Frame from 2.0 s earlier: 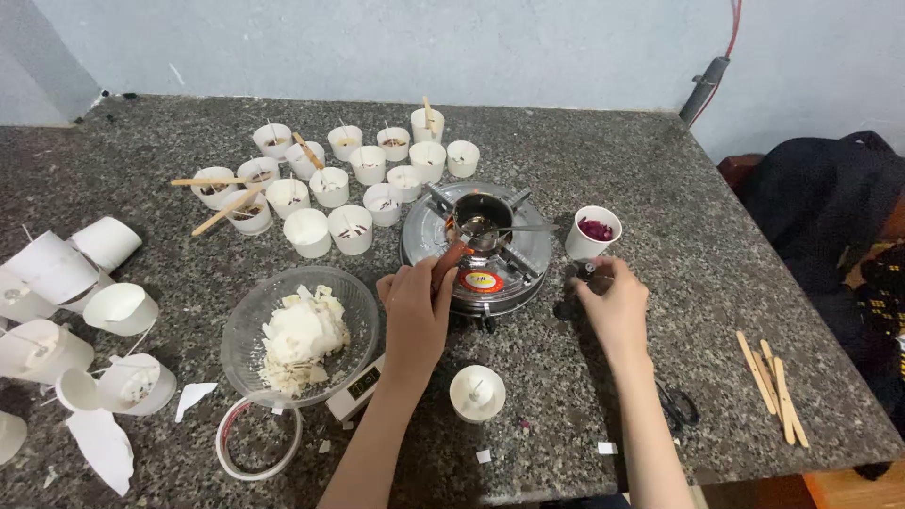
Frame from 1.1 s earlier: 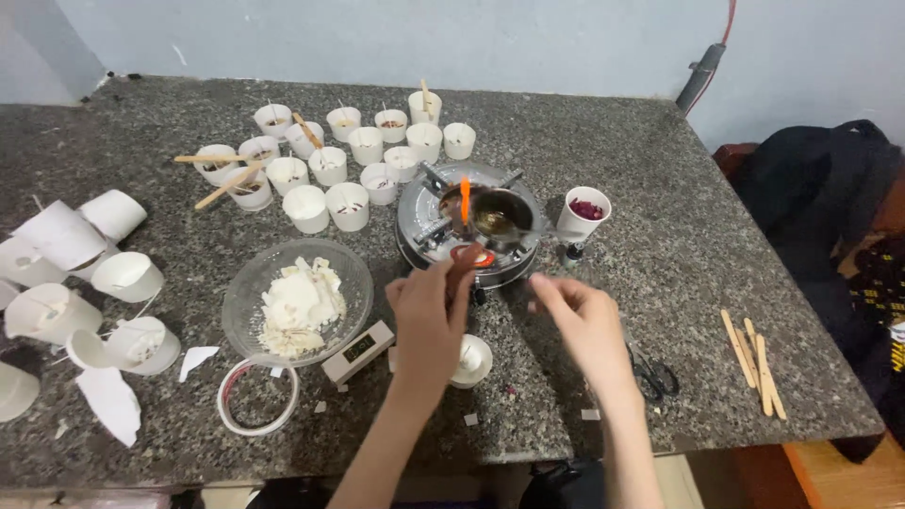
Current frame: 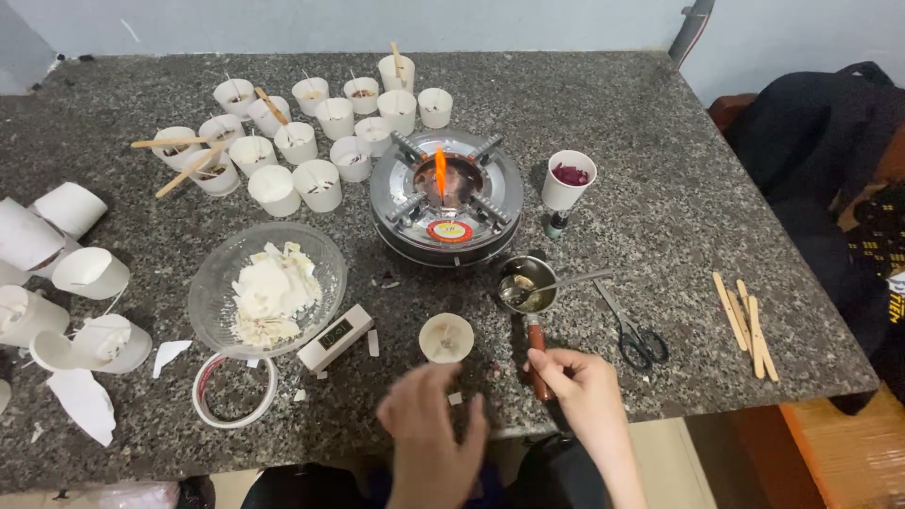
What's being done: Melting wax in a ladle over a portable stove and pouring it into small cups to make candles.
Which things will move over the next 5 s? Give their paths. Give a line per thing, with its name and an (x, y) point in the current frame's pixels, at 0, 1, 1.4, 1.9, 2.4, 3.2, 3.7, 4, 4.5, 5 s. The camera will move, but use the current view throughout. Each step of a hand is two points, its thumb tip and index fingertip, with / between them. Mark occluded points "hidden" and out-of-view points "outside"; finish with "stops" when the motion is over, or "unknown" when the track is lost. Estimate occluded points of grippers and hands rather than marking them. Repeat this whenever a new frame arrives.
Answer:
small steel ladle with wooden handle: (529, 297) (529, 299) (529, 299) (529, 299) (529, 299) (529, 299) (529, 299) (527, 299) (528, 295) (522, 319)
wooden craft stick: (756, 336) (756, 336) (759, 322) (737, 285) (453, 331) stops
left hand: (479, 403)/(459, 367) (461, 366)/(415, 319) (473, 373)/(432, 324) (456, 347)/(457, 337) (455, 343)/(453, 336) (464, 382)/(426, 337) (465, 373)/(417, 327) (474, 378)/(423, 327) (498, 350)/(495, 318) (587, 293)/(569, 294)
right hand: (531, 353)/(528, 383) (512, 377)/(531, 362) (768, 342)/(774, 351) (743, 327)/(734, 329) (481, 351)/(477, 388) (475, 358)/(471, 377) (500, 354)/(505, 364) (511, 345)/(525, 362) (530, 351)/(535, 369) (535, 374)/(537, 374)

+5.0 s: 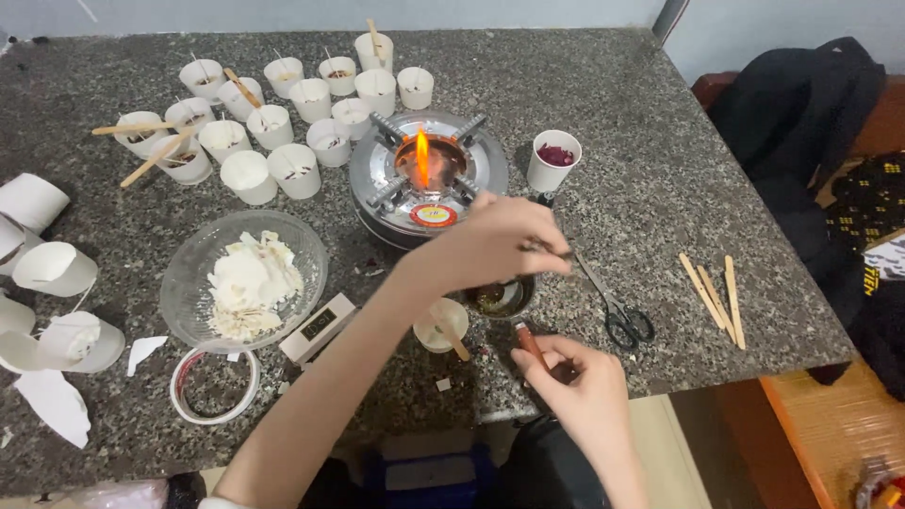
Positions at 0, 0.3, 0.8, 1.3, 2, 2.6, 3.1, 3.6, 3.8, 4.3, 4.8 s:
small steel ladle with wooden handle: (505, 301) (498, 292) (481, 297) (474, 297) stops
metal spoon: (530, 264) (483, 266) (444, 287) (432, 289) (426, 293) stops
left hand: (570, 272)/(552, 274) (475, 257)/(483, 252) (418, 288)/(422, 279) (403, 291)/(409, 282) (392, 291)/(402, 280) (385, 291)/(394, 281) (383, 289)/(393, 281) (386, 293)/(396, 283) (384, 295)/(395, 285) stops
right hand: (519, 355)/(521, 356) (514, 349)/(519, 348) (498, 354)/(505, 346) (492, 357)/(498, 348) (497, 356)/(495, 350) (499, 355)/(494, 347) (500, 353)/(496, 347) stops

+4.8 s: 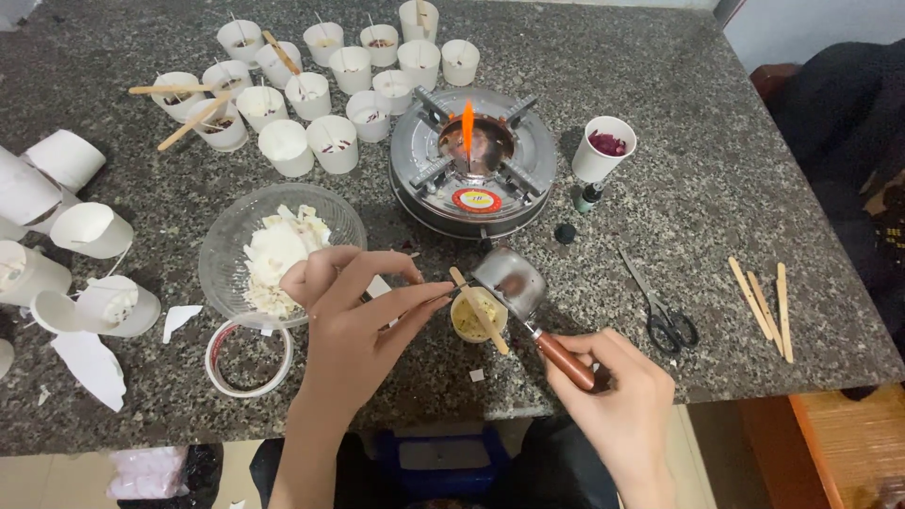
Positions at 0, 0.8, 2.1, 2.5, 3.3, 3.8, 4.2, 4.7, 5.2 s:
small steel ladle with wooden handle: (518, 293) (538, 285) (617, 264) stops
metal spoon: (468, 287) hidden (603, 274) stops
dark red dried petal: hidden hidden hidden hidden hidden hidden (604, 181) (494, 341) (448, 340)
left hand: (437, 292)/(447, 283) (507, 315)/(507, 311) (476, 334)/(492, 328) (450, 338)/(457, 328) (438, 340)/(448, 326) (450, 351)/(461, 339) (450, 338)/(453, 323) (486, 342)/(492, 333) (439, 337)/(444, 336)
right hand: (556, 355)/(548, 350) (555, 341)/(560, 341) (613, 308)/(609, 323) (612, 314)/(629, 309) (632, 143)/(627, 141) (614, 128)/(624, 130) (615, 188)/(609, 181) (561, 339)/(551, 326) (668, 341)/(678, 333)

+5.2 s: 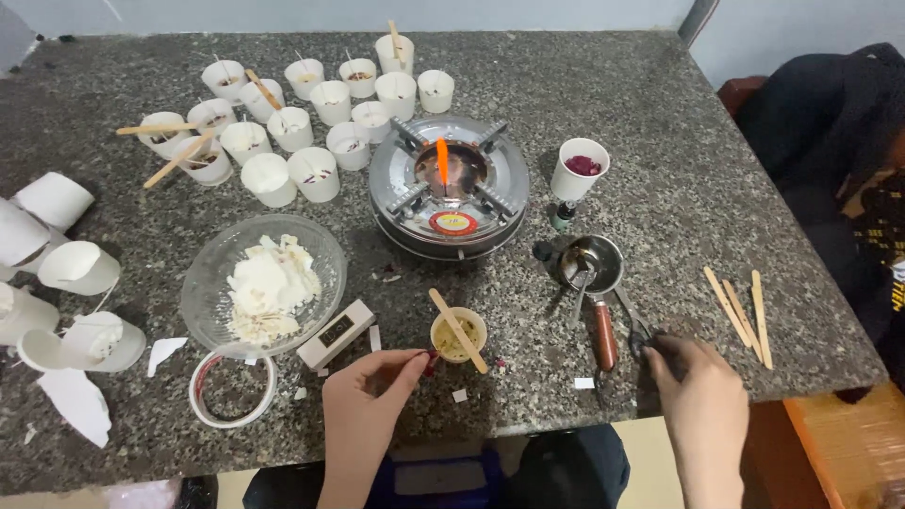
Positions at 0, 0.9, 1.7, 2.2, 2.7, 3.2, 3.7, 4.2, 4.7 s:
black-handled scissors: (641, 331) (486, 418) (464, 410) stops
left hand: (421, 360)/(427, 357) (429, 354)/(432, 359) (437, 354)/(441, 360) (438, 357)/(442, 363) (437, 351)/(442, 356) (438, 353)/(444, 360) (438, 349)/(444, 353) (438, 351)/(446, 357) (431, 345)/(437, 340)
right hand: (649, 352)/(659, 343) (477, 463)/(492, 477) (449, 431)/(491, 449) (449, 436)/(490, 454) (445, 433)/(490, 453) (443, 436)/(492, 452) (449, 434)/(490, 452) stops

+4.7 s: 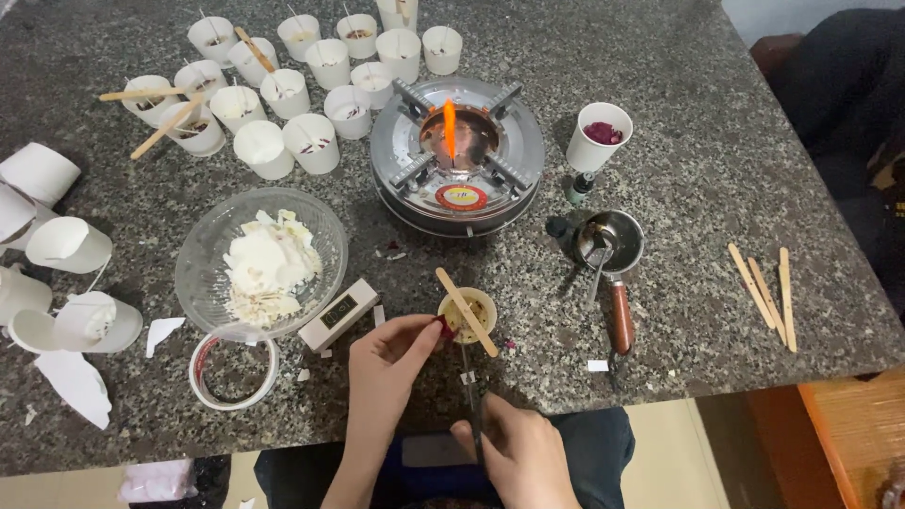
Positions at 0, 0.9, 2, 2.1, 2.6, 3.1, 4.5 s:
white paper cup with wick: (467, 315) (467, 315) (467, 315) (467, 315) (467, 315) (467, 315) (429, 304)
wooden craft stick: (467, 311) (467, 311) (467, 311) (467, 311) (467, 311) (467, 311) (431, 301)
black-handled scissors: (472, 392) (471, 390) (470, 392) (470, 393) (470, 393) (473, 394) (669, 296)
left hand: (438, 327)/(443, 321) (440, 326)/(446, 324) (447, 324)/(453, 332) (446, 322)/(454, 330) (450, 331)/(456, 332) (451, 330)/(456, 332) (463, 344)/(424, 286)
right hand: (459, 423)/(499, 439) (454, 413)/(499, 436) (456, 411)/(494, 437) (454, 410)/(499, 439) (454, 423)/(491, 441) (457, 408)/(501, 437) (671, 312)/(691, 318)

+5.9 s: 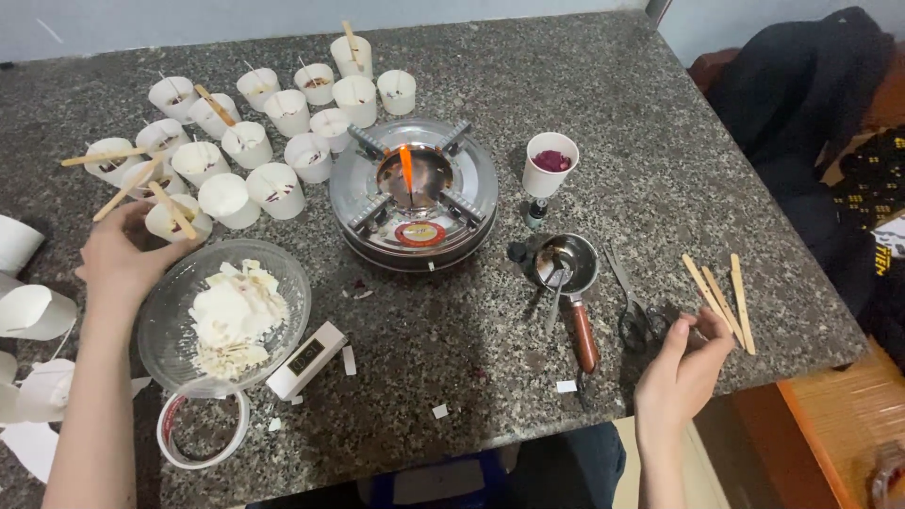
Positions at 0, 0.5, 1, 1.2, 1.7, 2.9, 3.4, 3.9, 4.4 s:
white paper cup with wick: (35, 311) (35, 311) (51, 305) (50, 306) (70, 277) (445, 368) stops
left hand: (192, 243)/(153, 207) (47, 334)/(5, 361) (64, 324)/(49, 319) (79, 320)/(57, 308) (94, 299)/(75, 291) (461, 402)/(437, 341) (463, 394)/(435, 330) (454, 398)/(428, 342) (419, 387)/(417, 377)
right hand: (688, 323)/(703, 314) (685, 326)/(705, 317) (682, 326)/(702, 316) (681, 328)/(703, 317) (678, 327)/(700, 317) (456, 368)/(467, 361) (456, 363)/(466, 357) (537, 356)/(548, 349) (584, 332)/(590, 344)

